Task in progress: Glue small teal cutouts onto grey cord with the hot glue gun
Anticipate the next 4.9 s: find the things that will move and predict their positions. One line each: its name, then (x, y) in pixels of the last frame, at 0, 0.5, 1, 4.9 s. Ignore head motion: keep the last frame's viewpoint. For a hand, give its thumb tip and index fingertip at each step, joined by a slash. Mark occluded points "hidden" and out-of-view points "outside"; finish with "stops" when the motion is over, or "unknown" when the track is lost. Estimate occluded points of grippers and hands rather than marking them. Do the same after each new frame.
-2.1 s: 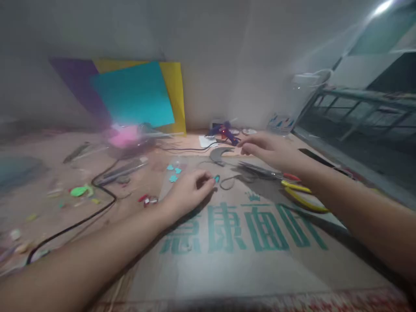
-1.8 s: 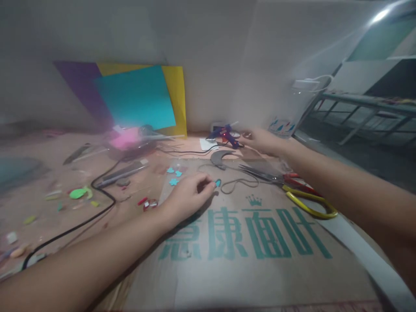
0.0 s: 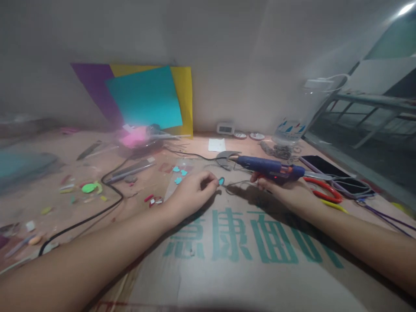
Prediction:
blue hot glue gun: (273, 170) (231, 134) (232, 138) (232, 138)
right hand: (256, 181)/(253, 182) (230, 141)/(232, 140) (266, 145)/(265, 136) (318, 173)/(312, 172)

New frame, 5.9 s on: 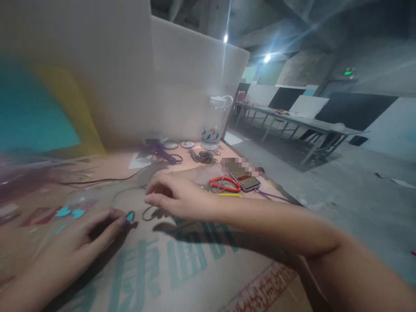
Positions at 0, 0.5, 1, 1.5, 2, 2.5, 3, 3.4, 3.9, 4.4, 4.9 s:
loose hank of grey cord: (207, 178) (209, 194) stops
right hand: (145, 200)/(148, 197) (153, 192)/(146, 189) (137, 200)/(138, 206) (137, 212)/(137, 214) (137, 203)/(138, 209) (149, 200)/(139, 205) (155, 203)/(143, 206) (133, 210)/(135, 210) (134, 215)/(135, 215) (136, 202)/(138, 205) (173, 161)/(177, 162)

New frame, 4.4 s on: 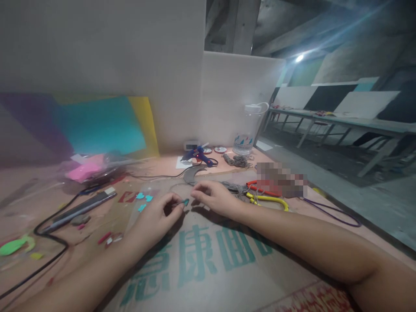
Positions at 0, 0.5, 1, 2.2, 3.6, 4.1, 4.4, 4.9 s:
blue hot glue gun: (198, 154) (198, 154) (198, 156) (214, 165) (217, 194) stops
right hand: (192, 194)/(192, 197) (217, 163)/(218, 165) (199, 163)/(202, 159) (207, 175)/(205, 177) (209, 202)/(219, 208) (209, 202)/(214, 202) stops

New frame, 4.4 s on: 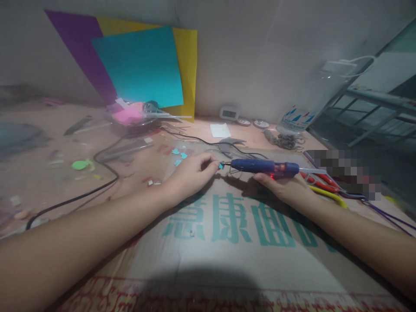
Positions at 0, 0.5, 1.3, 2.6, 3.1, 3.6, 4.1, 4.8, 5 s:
blue hot glue gun: (265, 167) (265, 167) (286, 147) hidden (244, 123) stops
right hand: (251, 173)/(252, 175) (251, 175)/(252, 175) (274, 152)/(265, 170) unknown

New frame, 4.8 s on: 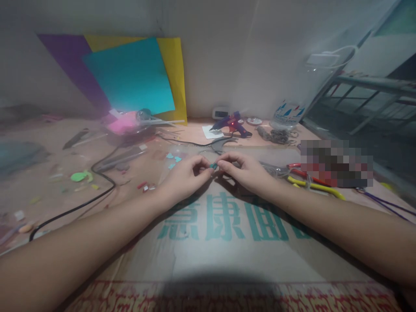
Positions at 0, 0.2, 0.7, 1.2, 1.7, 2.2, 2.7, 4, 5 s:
right hand: (218, 162)/(216, 167) (217, 165)/(216, 167) (217, 166)/(217, 170) (219, 160)/(217, 166) (218, 166)/(218, 169) (223, 156)/(217, 166) (223, 156)/(224, 161) (226, 157)/(223, 151) (218, 165)/(218, 170)

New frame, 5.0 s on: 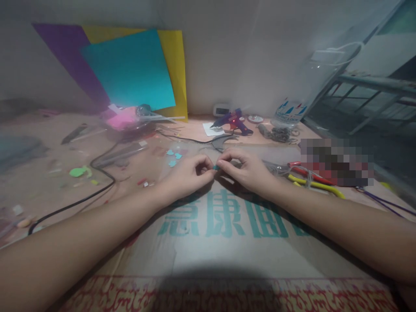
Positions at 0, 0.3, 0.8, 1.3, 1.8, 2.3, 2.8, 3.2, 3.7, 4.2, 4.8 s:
left hand: (215, 172)/(211, 175) (213, 172)/(211, 174) (212, 170)/(209, 172) (212, 170)/(211, 172) (212, 171)/(210, 173) (213, 170)/(211, 173) (215, 170)/(214, 172) (215, 166)/(212, 171) stops
right hand: (219, 162)/(219, 167) (225, 154)/(218, 161) (226, 158)/(222, 151) (231, 162)/(224, 158) (231, 159)/(222, 154) (223, 156)/(218, 157) (220, 160)/(219, 165) (222, 155)/(221, 166) (220, 161)/(218, 166) stops

